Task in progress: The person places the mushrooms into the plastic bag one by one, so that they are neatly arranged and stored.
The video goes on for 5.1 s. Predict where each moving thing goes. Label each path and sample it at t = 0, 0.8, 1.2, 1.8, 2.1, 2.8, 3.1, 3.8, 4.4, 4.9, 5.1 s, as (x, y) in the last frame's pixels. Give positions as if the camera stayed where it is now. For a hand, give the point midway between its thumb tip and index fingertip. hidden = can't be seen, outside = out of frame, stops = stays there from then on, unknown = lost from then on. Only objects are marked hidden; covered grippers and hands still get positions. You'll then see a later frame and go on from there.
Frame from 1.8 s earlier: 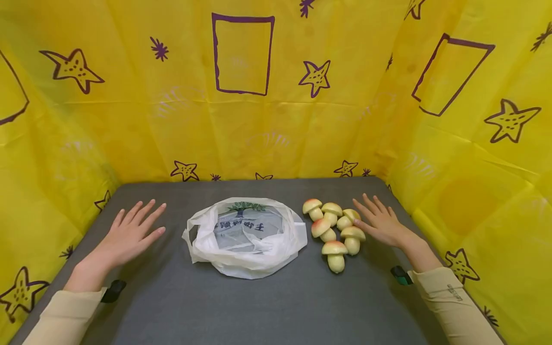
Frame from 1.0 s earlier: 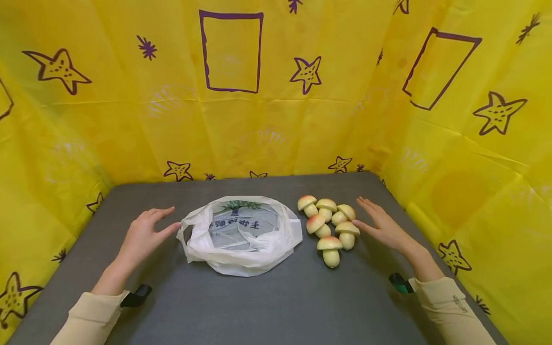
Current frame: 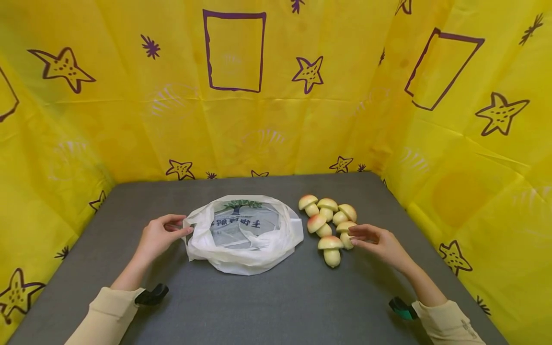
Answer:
cream toy mushroom with reddish cap: (331, 250) (331, 250) (326, 250) (324, 250) (324, 249) (324, 250) (324, 246) (318, 231) (303, 220) (288, 213) (282, 211)
right hand: (350, 238) (339, 256) (333, 256) (329, 261) (328, 263) (328, 263) (329, 260) (324, 245) (304, 231) (289, 224) (281, 221)

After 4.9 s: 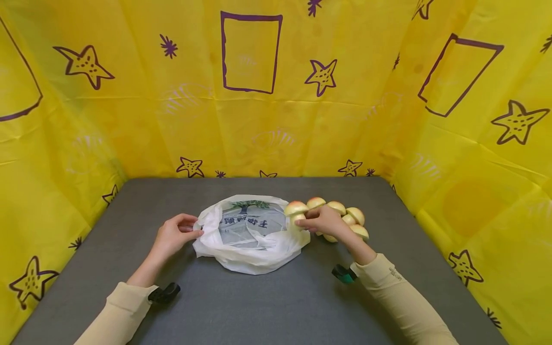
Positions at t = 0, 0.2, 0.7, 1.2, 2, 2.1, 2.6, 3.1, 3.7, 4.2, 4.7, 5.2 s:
cream toy mushroom with reddish cap: (297, 214) (290, 212) (275, 207) (260, 205) (242, 209) (240, 209) (235, 211) (233, 212) stops
right hand: (297, 225) (289, 222) (274, 216) (258, 214) (241, 218) (240, 218) (235, 217) stops

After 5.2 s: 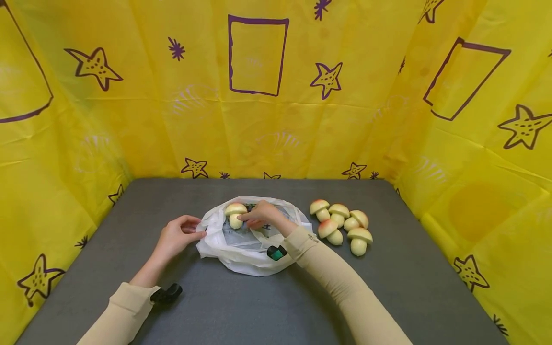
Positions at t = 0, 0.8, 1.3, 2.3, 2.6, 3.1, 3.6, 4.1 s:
right hand: (238, 221) (259, 208) (286, 200) (337, 210) (348, 215) (362, 228) (370, 242) (366, 250)

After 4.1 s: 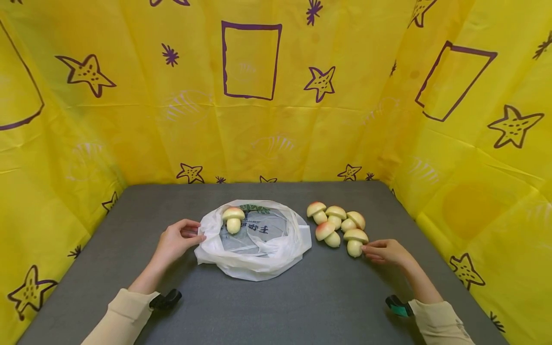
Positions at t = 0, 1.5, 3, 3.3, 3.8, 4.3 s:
cream toy mushroom with reddish cap: (355, 241) (354, 240) (344, 226) (338, 222) (323, 216) (307, 212)
right hand: (363, 251) (359, 248) (345, 232) (339, 229) (324, 223) (309, 220)

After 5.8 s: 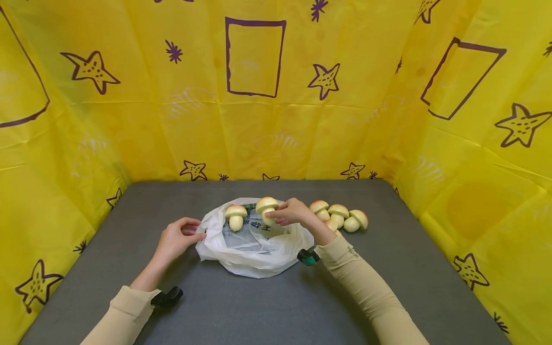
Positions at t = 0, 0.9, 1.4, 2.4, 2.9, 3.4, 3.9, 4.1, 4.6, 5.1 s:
cream toy mushroom with reddish cap: (267, 209) (259, 209) (260, 212) (258, 214) stops
right hand: (266, 218) (257, 216) (259, 217) (257, 219) (257, 223) (256, 225) (256, 225) (258, 225) (263, 221) (273, 213)

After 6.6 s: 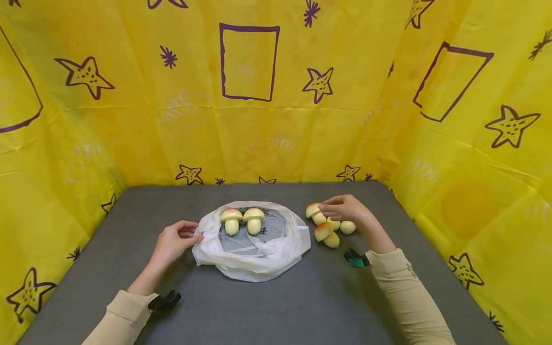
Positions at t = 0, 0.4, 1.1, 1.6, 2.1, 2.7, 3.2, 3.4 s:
right hand: (318, 207) (332, 209) (341, 225) (335, 233) (331, 238) (329, 240) stops

